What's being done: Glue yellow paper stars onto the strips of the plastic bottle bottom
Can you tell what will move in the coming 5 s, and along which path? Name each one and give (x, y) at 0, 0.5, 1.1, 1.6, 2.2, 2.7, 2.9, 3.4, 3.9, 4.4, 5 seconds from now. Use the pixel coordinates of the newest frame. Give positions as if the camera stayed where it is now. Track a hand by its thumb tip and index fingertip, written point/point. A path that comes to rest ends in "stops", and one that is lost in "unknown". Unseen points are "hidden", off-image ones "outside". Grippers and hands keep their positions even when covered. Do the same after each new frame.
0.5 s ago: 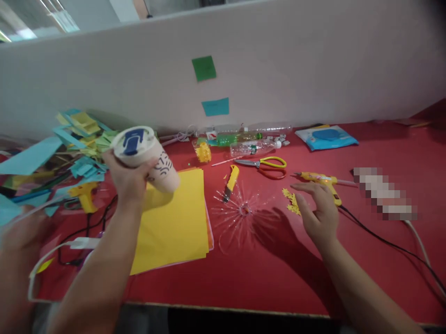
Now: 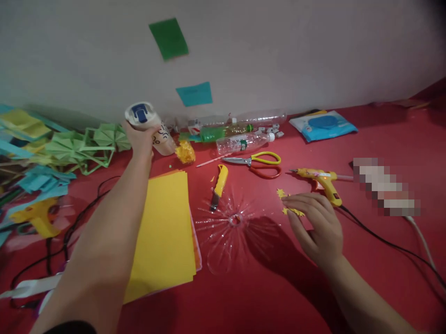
yellow hot glue gun: (321, 181) (321, 181) (321, 181) (321, 176) (312, 171) (286, 188) stops
yellow utility knife: (219, 186) (219, 186) (219, 186) (219, 186) (219, 186) (219, 186) (219, 186) (219, 186) (219, 186) (221, 176) (220, 181)
left hand: (158, 120)/(133, 118) (179, 154)/(158, 139) (202, 219)/(206, 214) (196, 217)/(199, 213) (246, 303)/(250, 296) (223, 274)/(227, 261) (212, 279)/(218, 272) (170, 315)/(165, 320) (202, 194)/(204, 190) (214, 186)/(219, 177) (234, 206)/(234, 196)
right hand: (288, 210)/(280, 207) (284, 209)/(276, 207) (267, 210)/(259, 205) (323, 186)/(323, 188) (296, 187)/(297, 184) (276, 206)/(271, 194) (273, 213)/(269, 203) (274, 210)/(274, 204) stops

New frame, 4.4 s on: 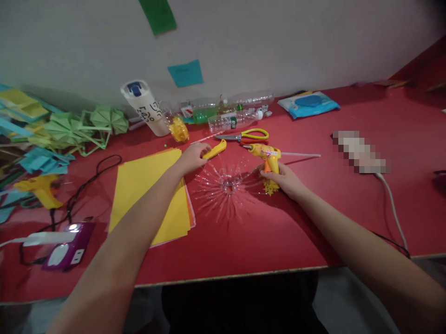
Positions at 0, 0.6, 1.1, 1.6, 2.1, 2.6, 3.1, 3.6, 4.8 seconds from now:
yellow hot glue gun: (268, 157) (268, 156) (268, 156) (268, 156) (269, 156) (255, 171) (271, 146) (277, 146) (281, 150)
clear plastic bottle bottom cut into strips: (230, 184) (230, 184) (230, 184) (230, 184) (220, 173) (216, 173) (217, 174) (221, 175) (224, 179)
pile of yellow paper stars: (270, 186) (270, 186) (270, 186) (270, 186) (270, 186) (250, 201) (248, 206) stops
left hand: (207, 161)/(211, 153) (223, 170)/(223, 164) (223, 173)/(222, 169) (224, 177)/(224, 176) (212, 164)/(212, 163) (206, 161)/(204, 159) (201, 167)/(203, 159) (204, 166)/(208, 163) (237, 213)/(239, 219)
right hand: (258, 173)/(260, 171) (258, 173)/(260, 172) (258, 173)/(261, 172) (258, 173)/(261, 171) (257, 172)/(258, 170) (243, 188)/(244, 185) (261, 163)/(265, 156) (266, 160)/(271, 155) (269, 165)/(271, 161)

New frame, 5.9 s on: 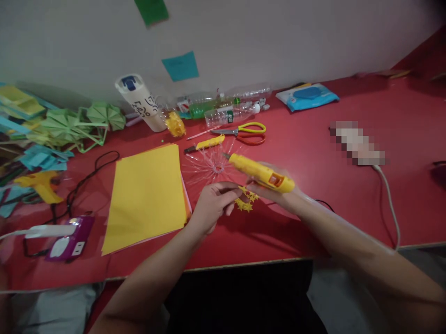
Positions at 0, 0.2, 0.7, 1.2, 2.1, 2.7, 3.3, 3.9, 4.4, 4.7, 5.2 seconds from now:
yellow hot glue gun: (263, 174) (262, 176) (258, 173) (250, 172) (232, 172) (233, 175) (239, 168) (260, 170) (256, 181) (256, 183) (260, 180)
single yellow paper star: (242, 189) (244, 190) (243, 191) (265, 213) (256, 213) (256, 213) (255, 206) (209, 170) stops
left hand: (245, 190)/(243, 193) (248, 192)/(244, 194) (244, 194)/(241, 199) (267, 214)/(265, 219) (256, 209)/(256, 218) (255, 209)/(256, 216) (256, 209)/(252, 212) (208, 175)/(208, 179) (205, 177)/(208, 183) stops
right hand: (245, 185)/(251, 182) (243, 187)/(253, 188) (242, 187)/(243, 186) (254, 191)/(243, 166) (278, 168)/(276, 178) (277, 170)/(275, 181) (232, 188)/(227, 184) (244, 182)/(240, 182) (245, 190)/(234, 185) (245, 193)/(234, 186) (245, 188)/(241, 191)

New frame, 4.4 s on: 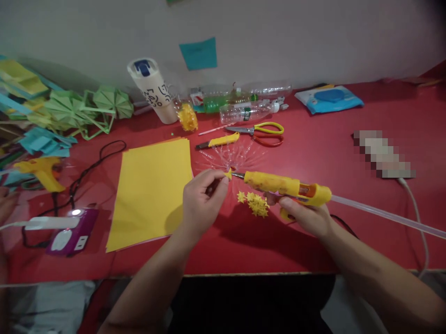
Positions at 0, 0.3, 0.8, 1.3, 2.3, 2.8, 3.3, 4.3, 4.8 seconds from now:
yellow hot glue gun: (286, 188) (285, 190) (291, 188) (288, 189) (288, 192) (286, 193) (285, 193) (286, 173) (293, 168)
single yellow paper star: (229, 174) (230, 174) (230, 173) (259, 197) (230, 173) (230, 174) (230, 173) (228, 175) (239, 192)
left hand: (225, 178)/(228, 186) (225, 178)/(230, 186) (228, 179)/(231, 186) (256, 199)/(256, 200) (227, 177)/(231, 184) (227, 179)/(231, 187) (226, 178)/(231, 184) (225, 179)/(225, 184) (236, 194)/(234, 202)
right hand: (275, 198)/(256, 189) (273, 201)/(256, 191) (274, 196)/(263, 196) (263, 190)/(268, 196) (264, 200)/(260, 204) (262, 201)/(255, 201) (261, 200)/(260, 203) (303, 177)/(287, 165) (248, 191)/(242, 197)

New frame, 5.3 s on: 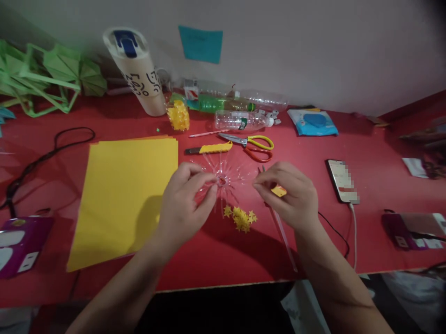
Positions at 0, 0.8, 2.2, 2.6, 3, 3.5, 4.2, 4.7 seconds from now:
single yellow paper star: (255, 185) (238, 182) (235, 177) (235, 177) (235, 179) (234, 172) stops
left hand: (216, 185)/(220, 185) (229, 180)/(233, 177) (229, 180)/(233, 177) (230, 181)/(233, 179) (228, 182)/(231, 178) (225, 182)/(227, 180) stops
right hand: (254, 181)/(252, 189) (241, 177)/(239, 181) (238, 173)/(236, 174) (238, 174)/(236, 174) (241, 176)/(234, 177) (244, 178)/(234, 175) (238, 180)/(231, 177) (238, 180)/(231, 176)

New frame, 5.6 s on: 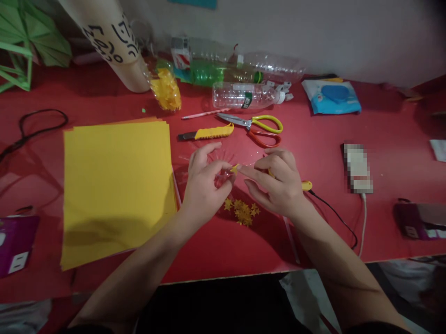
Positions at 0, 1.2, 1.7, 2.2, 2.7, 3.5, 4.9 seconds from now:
left hand: (229, 174)/(231, 172) (231, 174)/(230, 167) (232, 171)/(232, 170) (232, 171)/(235, 172) (231, 171)/(235, 174) (230, 176)/(234, 174) (199, 168)/(198, 158)
right hand: (247, 178)/(233, 170) (247, 171)/(237, 164) (251, 167)/(245, 168) (251, 172)/(238, 167) (249, 175)/(236, 171) (252, 171)/(239, 159) (251, 182)/(251, 161)

